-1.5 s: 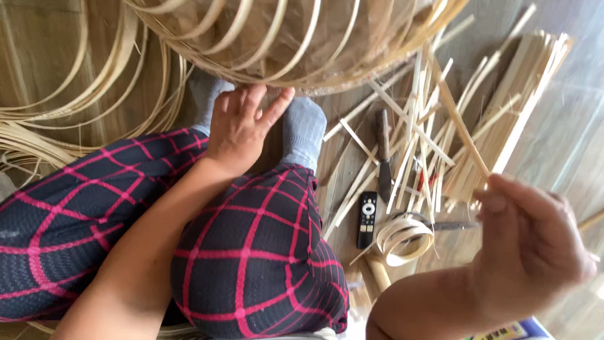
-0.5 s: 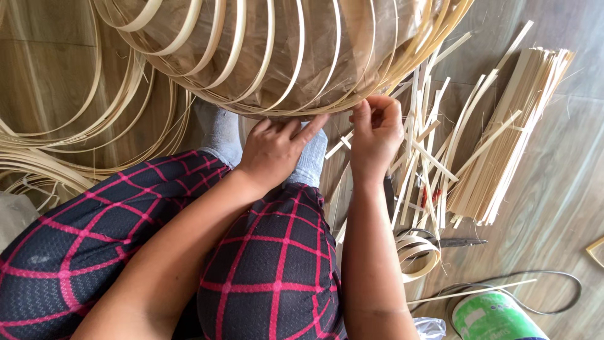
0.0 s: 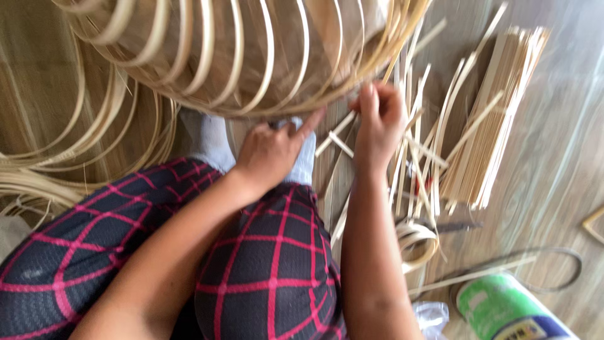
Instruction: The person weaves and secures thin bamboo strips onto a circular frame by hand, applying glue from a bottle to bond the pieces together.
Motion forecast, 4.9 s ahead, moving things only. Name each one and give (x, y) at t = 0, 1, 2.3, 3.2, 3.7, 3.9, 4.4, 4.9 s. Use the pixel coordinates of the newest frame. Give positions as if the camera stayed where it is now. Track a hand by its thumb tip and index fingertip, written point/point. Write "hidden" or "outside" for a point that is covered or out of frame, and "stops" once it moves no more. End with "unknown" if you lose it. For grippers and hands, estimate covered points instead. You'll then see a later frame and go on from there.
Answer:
round ribbed bamboo frame on mold: (245, 47) (246, 39) (285, 4) (251, 51) (262, 4) (265, 5) (253, 12) (252, 12)
thin flat bamboo strip: (363, 87) (352, 92) (346, 99) (385, 127) (352, 121) (349, 122) (361, 111) (322, 142)
left hand: (296, 134)/(320, 102) (300, 135)/(313, 102) (280, 142)/(293, 112) (291, 142)/(311, 118) (292, 142)/(303, 109) (292, 141)/(307, 111) (289, 140)/(301, 106) (307, 143)/(307, 138)
right hand: (368, 85)/(366, 87) (350, 90)/(357, 94) (347, 93)/(353, 98) (353, 119)/(346, 106) (346, 104)/(346, 97) (343, 108)/(342, 98) (352, 138)/(366, 118) (338, 154)/(331, 141)

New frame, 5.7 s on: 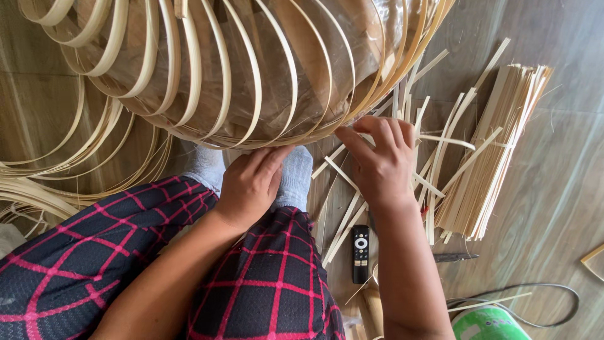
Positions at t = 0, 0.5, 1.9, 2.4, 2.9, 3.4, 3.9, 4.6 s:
round ribbed bamboo frame on mold: (236, 57) (250, 64) (239, 70) (244, 76) (245, 82) (248, 81) (257, 82) (274, 90)
thin flat bamboo strip: (396, 133) (383, 144) (378, 120) (360, 118) (341, 120) (348, 121) (347, 120) (336, 124)
left hand: (280, 165)/(291, 141) (268, 168)/(282, 147) (295, 154)/(330, 129) (298, 143)/(334, 120) (305, 141)/(333, 122) (296, 147)/(329, 126) (307, 145)/(339, 127) (311, 144)/(338, 125)
right hand: (356, 143)/(340, 130) (335, 144)/(323, 135) (348, 123)/(357, 118) (353, 120)/(357, 117) (335, 134)/(342, 123) (345, 137)/(355, 127) (345, 122)/(350, 120) (335, 146)/(339, 121)

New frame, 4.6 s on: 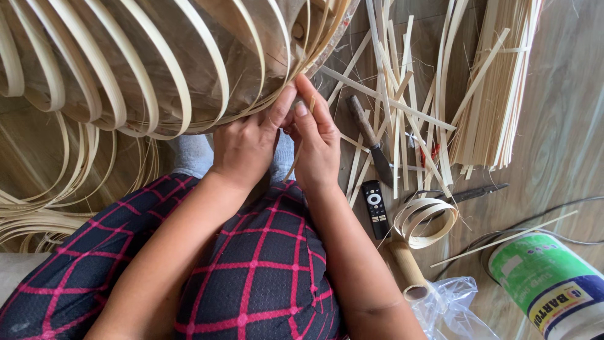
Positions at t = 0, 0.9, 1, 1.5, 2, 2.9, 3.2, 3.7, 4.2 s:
round ribbed bamboo frame on mold: (175, 57) (133, 64) (129, 64) (123, 77) (112, 83) (107, 60) (107, 60) (107, 60) outside
tiny bamboo offcut: hidden hidden hidden hidden hidden (267, 164) (274, 170) (267, 146) hidden
left hand: (275, 112)/(291, 82) (265, 120)/(287, 84) (267, 118)/(288, 82) (270, 122)/(290, 86) (255, 145)/(252, 112) (266, 165)/(262, 151) (272, 169)/(271, 166) (243, 158)/(248, 162) (189, 141)/(202, 119)
right hand: (302, 108)/(302, 80) (309, 75)/(306, 77) (310, 77)/(307, 78) (313, 79)/(309, 80) (310, 79)/(310, 80) (277, 172)/(274, 164) (278, 180)/(276, 174) (275, 152)/(270, 148) outside

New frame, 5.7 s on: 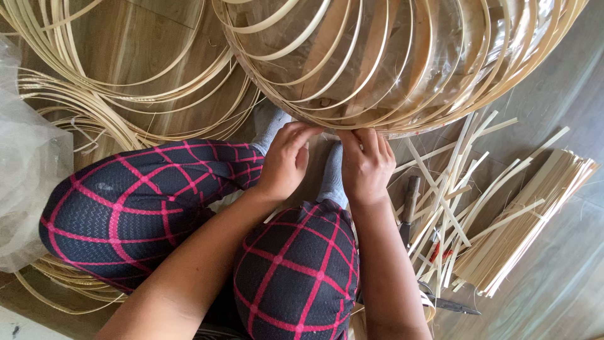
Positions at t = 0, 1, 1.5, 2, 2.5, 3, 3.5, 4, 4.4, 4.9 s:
round ribbed bamboo frame on mold: (396, 52) (357, 37) (380, 56) (409, 81) (408, 86) (416, 89) (419, 89) (431, 93) (428, 87) (428, 88)
left hand: (304, 147)/(316, 129) (304, 148)/(321, 123) (302, 144)/(316, 126) (300, 150)/(320, 130) (314, 152)/(342, 133) (321, 153)/(348, 136) (322, 161)/(353, 142) (329, 155)/(365, 142) stops
right hand: (348, 140)/(342, 124) (352, 139)/(347, 130) (350, 143)/(342, 130) (352, 144)/(341, 134) (374, 143)/(379, 142) (378, 140)/(394, 142) (381, 148)/(387, 148) (386, 147)/(390, 148) (381, 148)/(385, 150) (369, 146)/(373, 150)

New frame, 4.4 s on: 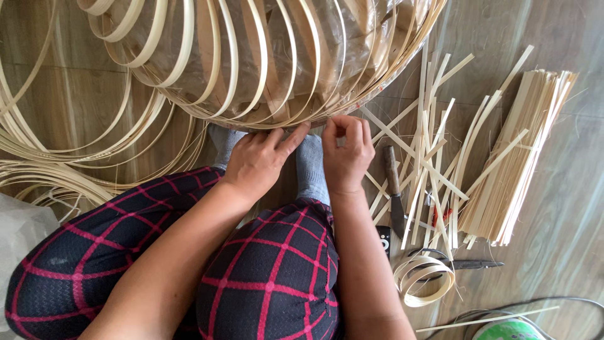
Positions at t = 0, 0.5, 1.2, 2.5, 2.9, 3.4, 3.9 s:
round ribbed bamboo frame on mold: (264, 55) (262, 54) (254, 49) (301, 23) (302, 31) (300, 44) (274, 37)
left hand: (282, 146)/(308, 120) (285, 144)/(311, 119) (284, 145)/(311, 122) (263, 144)/(268, 112) (261, 146)/(268, 115) (259, 142)/(272, 111) (259, 148)/(271, 117)
right hand: (332, 119)/(335, 120) (323, 120)/(329, 123) (333, 121)/(331, 123) (308, 121)/(310, 114) (289, 134)/(273, 115) (292, 137)/(275, 113) (307, 147)/(310, 120)

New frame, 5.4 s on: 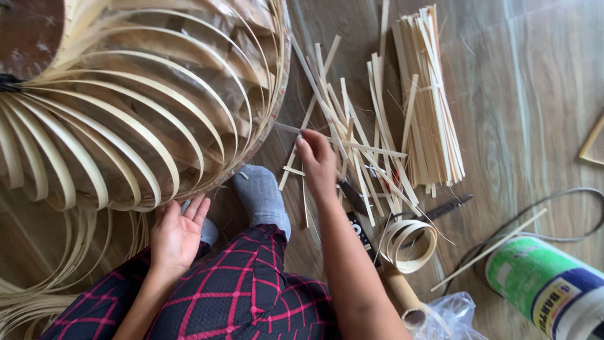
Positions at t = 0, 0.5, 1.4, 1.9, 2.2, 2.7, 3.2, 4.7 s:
round ribbed bamboo frame on mold: (123, 90) (140, 88) (140, 88) (106, 27) (99, 5) outside outside (150, 83)
thin flat bamboo strip: (363, 175) (373, 213) (272, 188) (151, 201) (185, 180) (255, 133) hidden (190, 200)
left hand: (173, 200)/(171, 188) (194, 196)/(201, 184) (189, 203)/(196, 182) (124, 193)/(116, 181) (126, 152)/(137, 147) (192, 160)/(191, 149) (190, 145)/(191, 141) (159, 170)/(142, 154)
right hand: (301, 143)/(304, 133) (372, 175)/(377, 174) (334, 204)/(331, 194) (197, 188)/(195, 180) (223, 174)/(224, 169) (289, 94)/(299, 104) (307, 111)/(311, 108) (207, 158)/(182, 153)

